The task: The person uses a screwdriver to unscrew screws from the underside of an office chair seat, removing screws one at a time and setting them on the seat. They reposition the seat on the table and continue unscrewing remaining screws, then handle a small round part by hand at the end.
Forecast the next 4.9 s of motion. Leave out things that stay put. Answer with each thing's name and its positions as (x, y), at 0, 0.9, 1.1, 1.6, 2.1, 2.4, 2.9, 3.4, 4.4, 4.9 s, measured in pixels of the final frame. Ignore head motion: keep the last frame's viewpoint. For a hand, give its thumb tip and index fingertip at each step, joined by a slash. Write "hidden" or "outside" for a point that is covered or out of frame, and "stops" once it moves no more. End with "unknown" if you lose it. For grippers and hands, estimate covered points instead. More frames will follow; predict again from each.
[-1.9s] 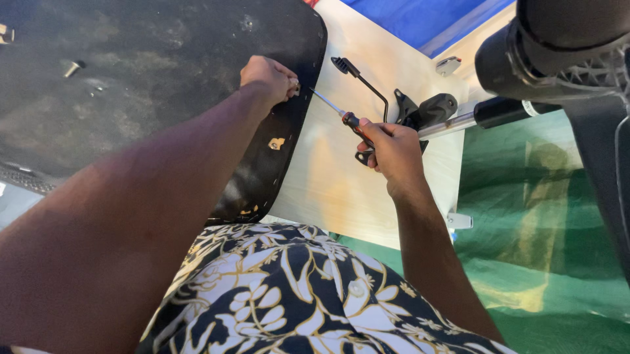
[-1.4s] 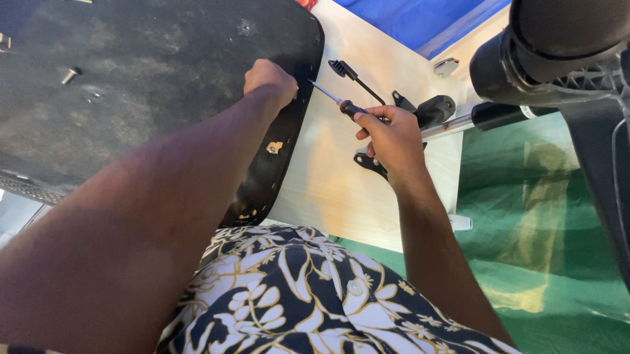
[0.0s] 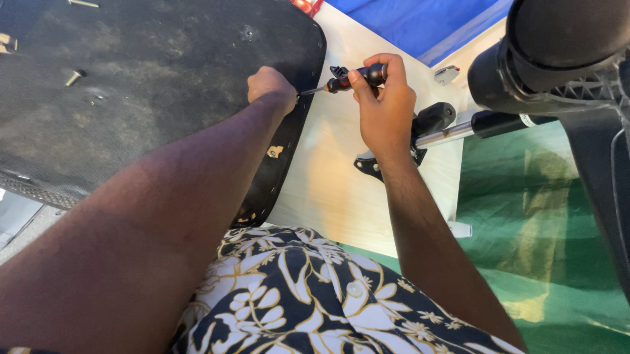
red and black screwdriver: (342, 84) (334, 74) (332, 71) (330, 68) (326, 67) (327, 67) (331, 72) (334, 68) (329, 67) (324, 64)
left hand: (289, 94)/(277, 88) (297, 100)/(296, 93) (292, 97)/(296, 92) (291, 98)/(298, 94) (297, 99)/(295, 93) (299, 102)/(297, 95) (300, 102)/(299, 95) (299, 104)/(300, 94) (298, 104)/(296, 95) (295, 101)/(294, 92)
right hand: (351, 74)/(366, 66) (346, 59)/(355, 41) (359, 40)/(353, 17) (349, 49)/(357, 16) (343, 51)/(350, 23) (352, 40)/(356, 16) (353, 48)/(362, 24) (353, 41)/(357, 21) (354, 41)/(357, 15) (345, 39)/(348, 15)

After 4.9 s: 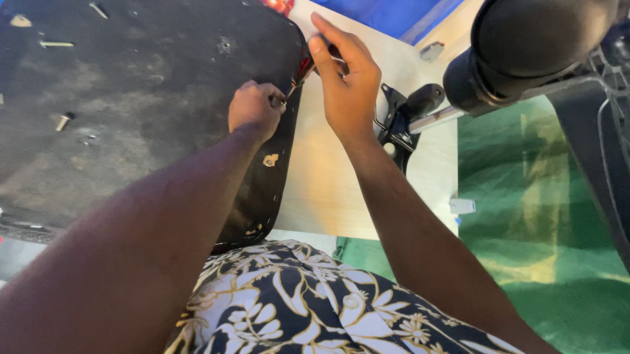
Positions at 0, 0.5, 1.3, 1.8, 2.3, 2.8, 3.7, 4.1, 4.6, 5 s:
right hand: (318, 44)/(317, 19) (312, 43)/(315, 16) (312, 33)/(316, 12) (310, 22)/outside (307, 19)/outside (303, 26)/(301, 1) (303, 34)/(306, 7) (312, 37)/(312, 12) (303, 40)/(306, 17) (307, 45)/(308, 24)

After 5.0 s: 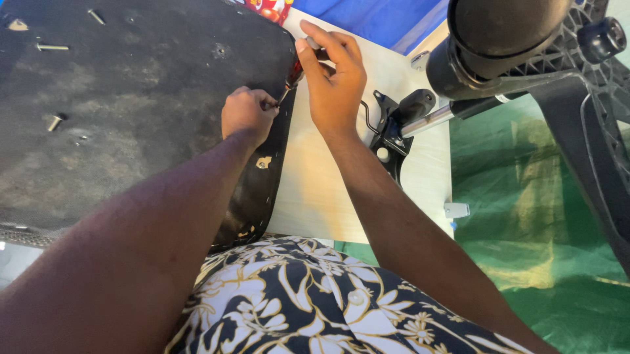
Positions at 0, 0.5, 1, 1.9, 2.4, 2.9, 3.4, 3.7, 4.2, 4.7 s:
office chair wheeled base: (561, 83) (561, 83) (561, 83) (561, 83) (571, 99) (564, 93) stops
right hand: (304, 47)/(305, 26) (311, 42)/(311, 22) (310, 39)/(306, 15) (297, 45)/(304, 24) (430, 40)/(475, 40) (314, 39)/outside (292, 47)/(292, 24) (299, 39)/(300, 10) (305, 49)/(305, 24) (298, 50)/(300, 24)

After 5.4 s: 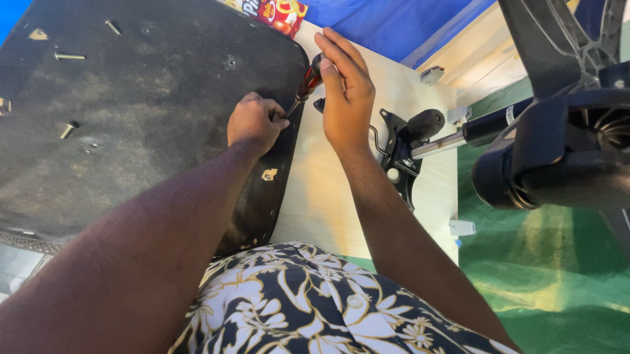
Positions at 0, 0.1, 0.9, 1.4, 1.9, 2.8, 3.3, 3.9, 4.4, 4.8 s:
left hand: (286, 125)/(281, 117) (286, 125)/(281, 116) (284, 139)/(279, 112) stops
right hand: (321, 59)/(318, 35) (322, 60)/(320, 34) (326, 61)/(328, 35) (329, 61)/(334, 34) (327, 67)/(330, 40) (323, 73)/(327, 52) (320, 69)/(324, 47) (327, 60)/(328, 33) (323, 64)/(325, 36) (320, 59)/(319, 30)

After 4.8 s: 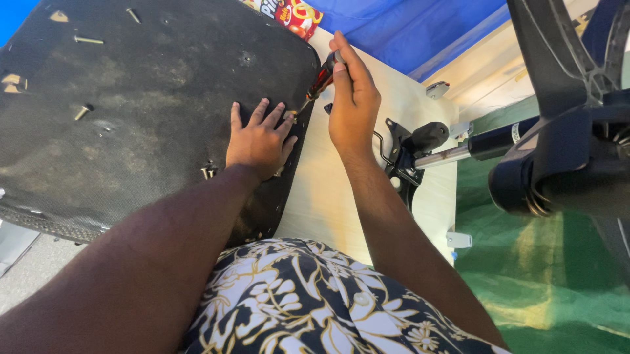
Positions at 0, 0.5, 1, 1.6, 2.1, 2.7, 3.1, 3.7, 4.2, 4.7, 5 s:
red and black screwdriver: (318, 85) (315, 85) (317, 88) (324, 88) (321, 89) (316, 88) (312, 89) (315, 90) (313, 100) (321, 102) (321, 103)
right hand: (337, 61)/(339, 32) (330, 61)/(335, 39) (335, 62)/(339, 41) (338, 71)/(346, 52) (323, 84)/(336, 47) (323, 74)/(330, 46) (315, 69)/(329, 46) (316, 70)/(328, 57) (312, 82)/(324, 78) (319, 103)/(337, 91) (325, 98)/(345, 95)

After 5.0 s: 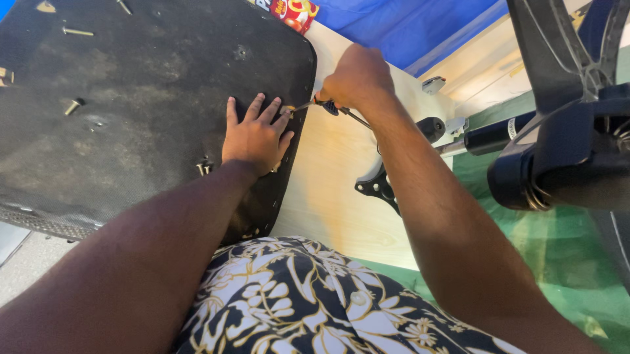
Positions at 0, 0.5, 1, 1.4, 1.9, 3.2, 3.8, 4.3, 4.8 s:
red and black screwdriver: (319, 99) (326, 105) (333, 106) (330, 108) (310, 104) (179, 128) (81, 160) (82, 162) (65, 181)
small metal screw: (292, 110) (292, 110) (292, 110) (292, 110) hidden hidden outside outside outside
left hand: (289, 134)/(286, 111) (290, 135)/(287, 110) (291, 134)/(288, 108) (292, 133)/(288, 109) (234, 78)/(231, 74) (50, 163)/(57, 166) (25, 198)/(24, 189) (8, 186)/(5, 182) (26, 189)/(21, 184)
right hand: (322, 95)/(343, 91) (327, 98)/(344, 105) (341, 97)/(344, 108) (335, 101)/(348, 122) (316, 107)/(323, 125) (175, 146)/(186, 154) (78, 192)/(99, 190) (75, 198)/(87, 189) (77, 222)/(68, 203)

